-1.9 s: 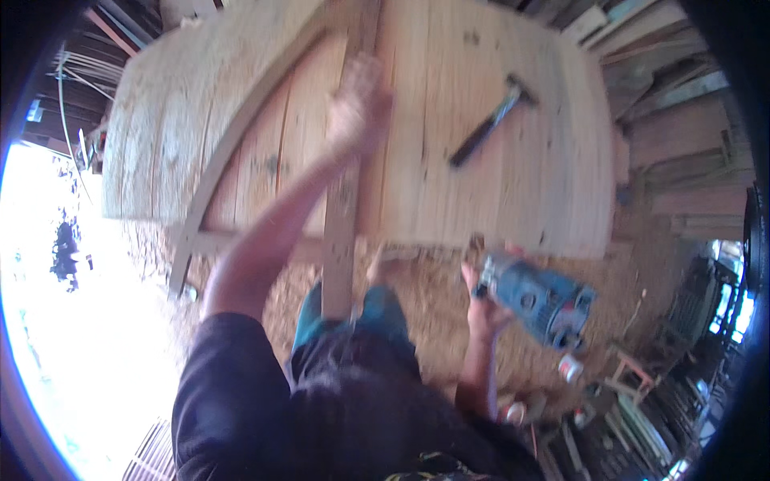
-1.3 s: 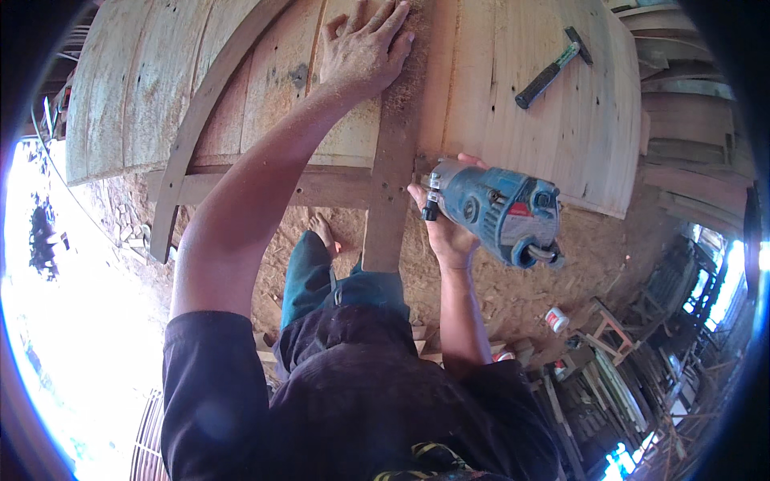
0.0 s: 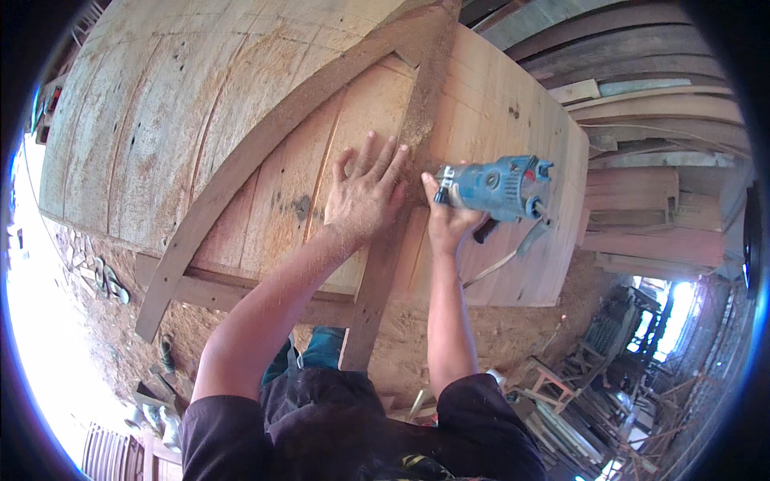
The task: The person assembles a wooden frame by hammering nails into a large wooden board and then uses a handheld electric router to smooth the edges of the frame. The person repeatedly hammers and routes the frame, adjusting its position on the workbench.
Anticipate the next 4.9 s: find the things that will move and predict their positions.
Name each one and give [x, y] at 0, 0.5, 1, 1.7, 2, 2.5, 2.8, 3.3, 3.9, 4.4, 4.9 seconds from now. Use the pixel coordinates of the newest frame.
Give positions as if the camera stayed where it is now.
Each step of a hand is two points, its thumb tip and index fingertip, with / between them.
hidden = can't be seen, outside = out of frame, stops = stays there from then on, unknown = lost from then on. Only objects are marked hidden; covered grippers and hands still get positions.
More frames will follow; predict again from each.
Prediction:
blue electric trim router: [487, 188] [512, 102] [514, 87] [511, 83] [528, 121] [519, 291] [528, 354] [511, 369] [566, 250] [557, 234] [568, 253]
right hand: [427, 175]/[465, 163] [456, 102]/[476, 97] [461, 87]/[485, 81] [461, 79]/[489, 75] [465, 102]/[494, 99] [445, 293]/[476, 267] [444, 335]/[480, 307] [437, 357]/[468, 329] [537, 243]/[536, 239] [534, 234]/[535, 229] [429, 286]/[417, 290]

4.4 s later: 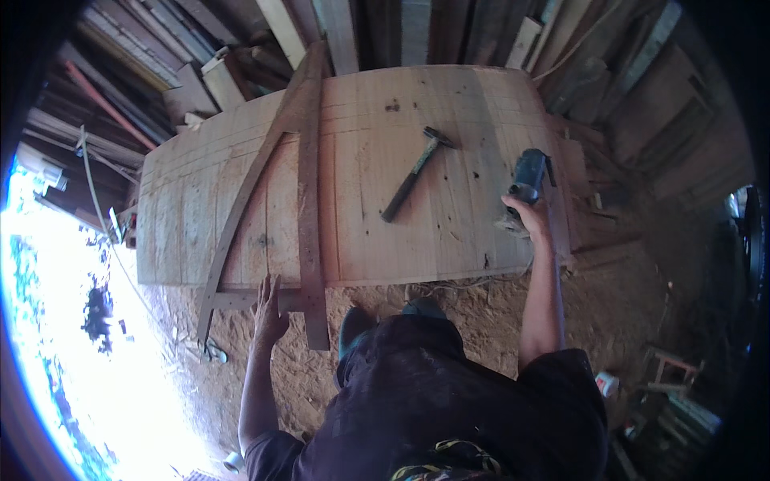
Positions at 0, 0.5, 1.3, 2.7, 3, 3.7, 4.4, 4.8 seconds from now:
hammer with green and black handle: [414, 172] [414, 172] [414, 172] [420, 169] [441, 162] [268, 263] [225, 304] [221, 310]
triangular wooden frame: [309, 198] [309, 198] [313, 205] [208, 244] [229, 279] [302, 323] stops
left hand: [284, 314]/[277, 276] [298, 300]/[294, 268] [307, 294]/[303, 264] [212, 292]/[209, 288] [161, 361]/[170, 329] [234, 347]/[252, 343] [225, 327]/[246, 322] [226, 327]/[246, 323]
right hand: [507, 197]/[518, 193] [387, 279]/[391, 287] [361, 265]/[365, 269] [408, 187]/[418, 187] [426, 179]/[434, 177] [315, 274]/[312, 256] [264, 295]/[241, 279] [256, 297]/[234, 287]

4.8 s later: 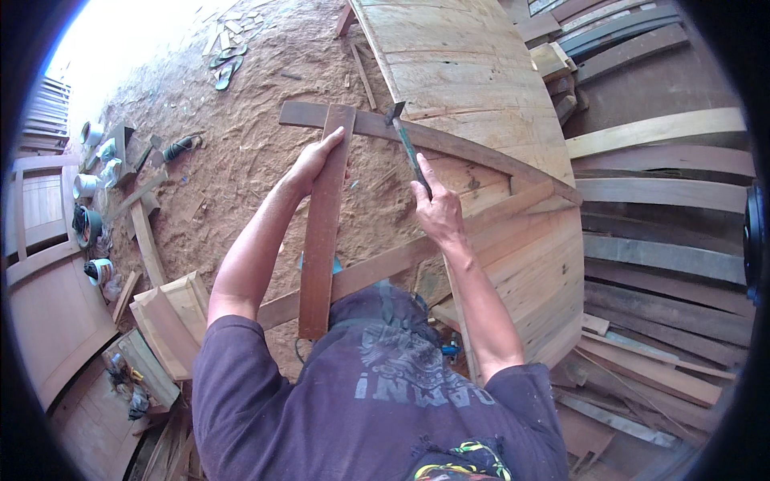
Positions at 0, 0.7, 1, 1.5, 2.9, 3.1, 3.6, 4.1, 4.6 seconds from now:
hammer with green and black handle: [410, 150] [422, 158] [470, 189] [424, 168] [479, 215] [484, 226] [434, 197] [436, 190] [432, 189]
triangular wooden frame: [407, 256] [404, 257] [403, 248] [388, 249] [391, 245] [358, 244] [339, 249] [351, 244] [352, 245]
left hand: [342, 129]/[346, 151] [341, 126]/[346, 151] [309, 124]/[314, 151] [292, 135]/[298, 159] [242, 142]/[253, 165] [187, 167]/[200, 187] [180, 188]/[192, 204] [200, 180]/[212, 196] [197, 184]/[209, 198]
right hand: [415, 183]/[421, 152] [422, 193]/[435, 165] [457, 222]/[474, 201] [427, 206]/[437, 175] [457, 245]/[475, 231] [458, 256]/[466, 248] [432, 231]/[445, 207] [437, 225]/[447, 199] [437, 224]/[444, 195]

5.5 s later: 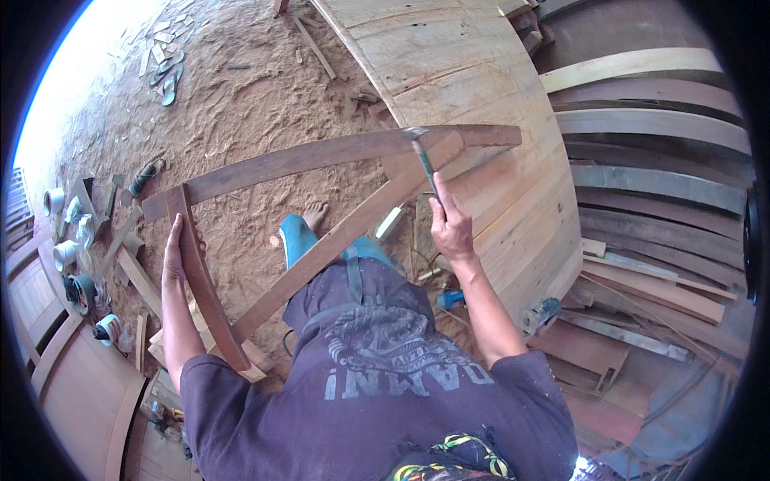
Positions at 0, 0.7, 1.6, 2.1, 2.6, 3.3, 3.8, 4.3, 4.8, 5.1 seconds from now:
hammer with green and black handle: [427, 165] [444, 169] [454, 200] [487, 321] [458, 376] [429, 329] [456, 301] stops
triangular wooden frame: [349, 230] [342, 231] [339, 214] [451, 164] [455, 237] [454, 182] [492, 159] [502, 162] stops
left hand: [178, 214]/[193, 225] [170, 217]/[187, 228] [126, 205]/[152, 206] [343, 122]/[328, 27] [413, 320]/[439, 300] [407, 196]/[413, 158] [451, 152]/[466, 130] [459, 152]/[471, 127] stops
right hand: [435, 202]/[438, 173] [442, 201]/[454, 174] [442, 229]/[451, 219] [470, 315]/[463, 315] [453, 375]/[453, 358] [413, 326]/[410, 328] [445, 294]/[439, 297] [446, 287]/[440, 292] [446, 287]/[438, 290] [446, 291]/[442, 297]

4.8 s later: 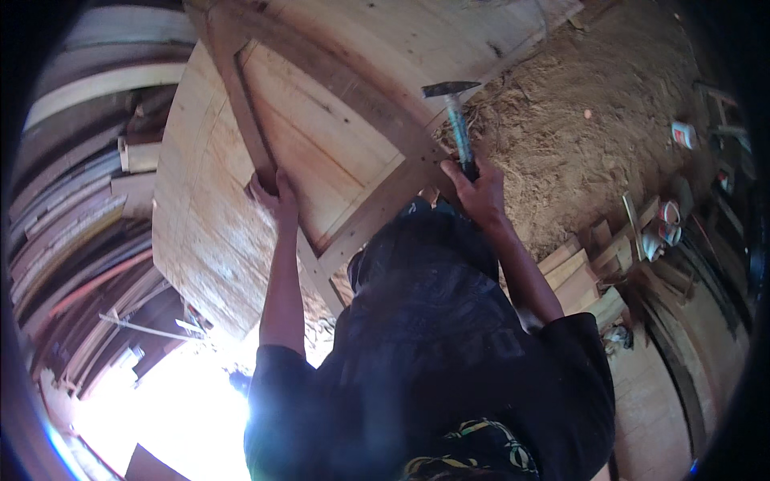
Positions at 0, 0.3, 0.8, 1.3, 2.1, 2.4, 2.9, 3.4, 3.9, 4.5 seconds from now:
hammer with green and black handle: [460, 129] [466, 132] [394, 191] [397, 180] [403, 177] [403, 177] [404, 178] [435, 144] [437, 149] [250, 91]
triangular wooden frame: [261, 162] [263, 160] [257, 149] [255, 145] [254, 144] [255, 145] [256, 144] [256, 135] [249, 106] [263, 113]
left hand: [282, 170]/[255, 171] [285, 169]/[257, 171] [281, 166]/[256, 170] [281, 163]/[255, 168] [280, 165]/[255, 169] [279, 165]/[255, 169] [279, 164]/[255, 168] [279, 148]/[256, 149] [265, 95]/[242, 102] [266, 100]/[243, 101]
right hand: [445, 165]/[456, 159] [451, 165]/[463, 158] [430, 219]/[417, 185] [431, 209]/[415, 177] [435, 207]/[418, 174] unknown

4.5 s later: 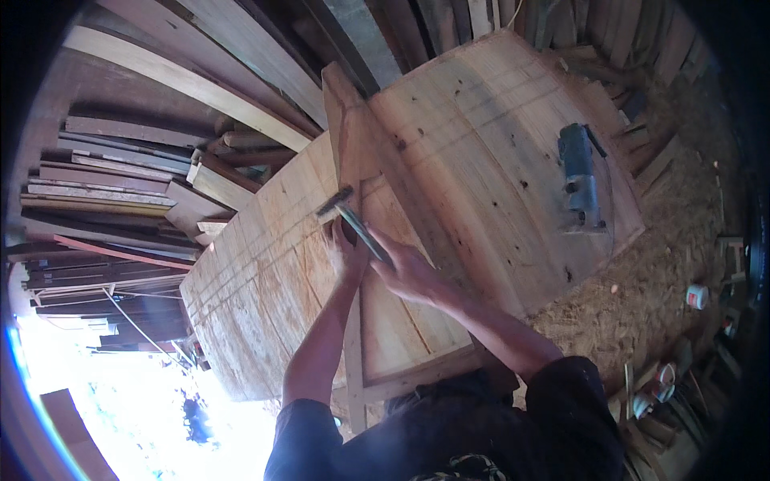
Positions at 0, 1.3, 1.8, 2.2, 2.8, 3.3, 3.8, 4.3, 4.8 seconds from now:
hammer with green and black handle: [360, 230] [322, 210] [403, 151] [396, 142] [393, 142] [553, 305] [536, 349] [523, 344] [496, 322]
triangular wooden frame: [350, 238] [344, 252] [363, 243] [363, 242] [363, 242] [345, 268] [351, 317] [347, 319] [349, 334]
left hand: [358, 228]/[336, 216] [359, 234]/[341, 222] [372, 225]/[345, 217] [372, 226]/[345, 216] [372, 226]/[345, 216] [359, 215]/[327, 204] [448, 363]/[427, 323] [432, 349]/[434, 321] [440, 344]/[444, 316]
right hand: [374, 265]/[371, 228] [333, 231]/[333, 206] [430, 184]/[416, 153] [429, 183]/[411, 153] [424, 182]/[409, 152] [526, 324]/[534, 316] [533, 376]/[535, 370] [530, 373]/[537, 349] [515, 348]/[514, 328]

